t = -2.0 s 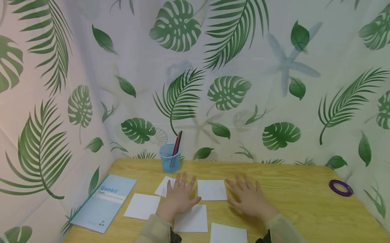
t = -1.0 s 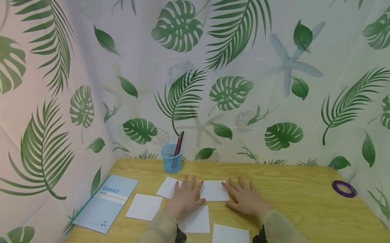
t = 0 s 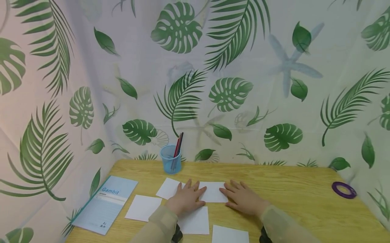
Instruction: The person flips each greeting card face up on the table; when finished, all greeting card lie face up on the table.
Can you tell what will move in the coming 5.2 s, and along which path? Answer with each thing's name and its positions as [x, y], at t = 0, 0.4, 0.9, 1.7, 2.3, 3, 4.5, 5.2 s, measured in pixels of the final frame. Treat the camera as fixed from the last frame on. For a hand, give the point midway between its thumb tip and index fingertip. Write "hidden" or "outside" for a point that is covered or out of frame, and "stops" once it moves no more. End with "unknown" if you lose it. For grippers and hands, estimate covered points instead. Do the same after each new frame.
greeting card with plum blossom design: [213, 192] [213, 192] [213, 191] [214, 190] [215, 188] [219, 185] [226, 174] [230, 175]
left hand: [211, 189] [211, 189] [212, 188] [211, 186] [213, 183] [213, 181] [216, 167] [220, 168]
right hand: [226, 190] [226, 189] [225, 188] [227, 188] [228, 185] [234, 178] [244, 166] [248, 166]

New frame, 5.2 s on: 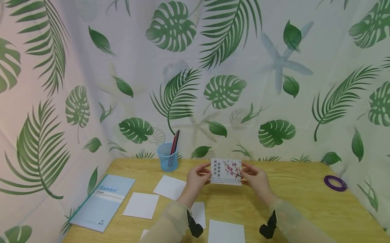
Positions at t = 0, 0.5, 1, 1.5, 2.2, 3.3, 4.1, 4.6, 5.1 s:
greeting card with plum blossom design: [226, 171] [231, 171] [233, 172] stops
left hand: [216, 164] [220, 165] [222, 169] [225, 171] [227, 171] [226, 170] [224, 167] [219, 169] [218, 174]
right hand: [244, 162] [247, 162] [248, 164] [250, 166] [251, 168] [252, 170] [250, 169] [245, 171] [241, 176]

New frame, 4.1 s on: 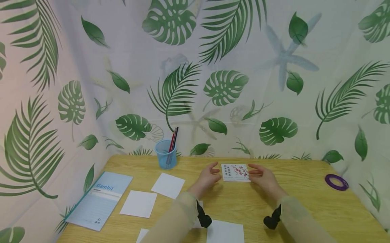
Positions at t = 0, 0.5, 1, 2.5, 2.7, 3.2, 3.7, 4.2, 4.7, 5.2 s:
left hand: [223, 166] [219, 168] [218, 173] [220, 201] [222, 205] [224, 221] [223, 228] [225, 230] stops
right hand: [250, 167] [245, 170] [241, 175] [242, 201] [241, 211] [240, 225] [241, 233] stops

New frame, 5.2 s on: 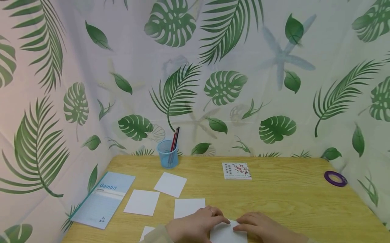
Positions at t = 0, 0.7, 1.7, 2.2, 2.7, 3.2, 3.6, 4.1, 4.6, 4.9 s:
greeting card with red calligraphy: [229, 233] [229, 233] [230, 224] [229, 219] [227, 214] [226, 210] [226, 205] [226, 197] [221, 188] [220, 185]
left hand: [229, 226] [230, 228] [223, 213] [220, 206] [219, 202] [215, 198] [217, 193] [215, 186] [211, 178] [208, 176]
right hand: [241, 229] [241, 230] [245, 218] [245, 214] [245, 211] [243, 205] [242, 198] [243, 187] [240, 180] [238, 177]

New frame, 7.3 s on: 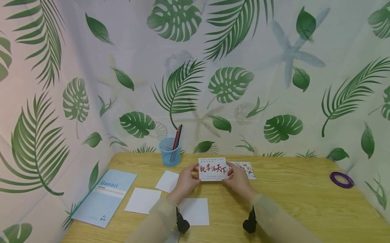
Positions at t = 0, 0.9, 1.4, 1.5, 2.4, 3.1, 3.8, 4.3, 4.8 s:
left hand: [205, 168] [205, 167] [205, 167] [205, 167] [205, 167] [201, 166] [194, 168] [191, 178] [188, 187]
right hand: [228, 167] [227, 168] [227, 169] [227, 169] [227, 170] [228, 168] [224, 174] [217, 183] [211, 192]

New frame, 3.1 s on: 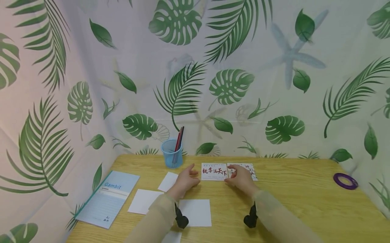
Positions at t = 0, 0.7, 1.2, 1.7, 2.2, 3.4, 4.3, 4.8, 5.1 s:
left hand: [203, 168] [196, 169] [193, 179] [189, 188] [191, 196] [193, 208] stops
right hand: [230, 169] [226, 176] [219, 184] [213, 193] [209, 202] [208, 211] stops

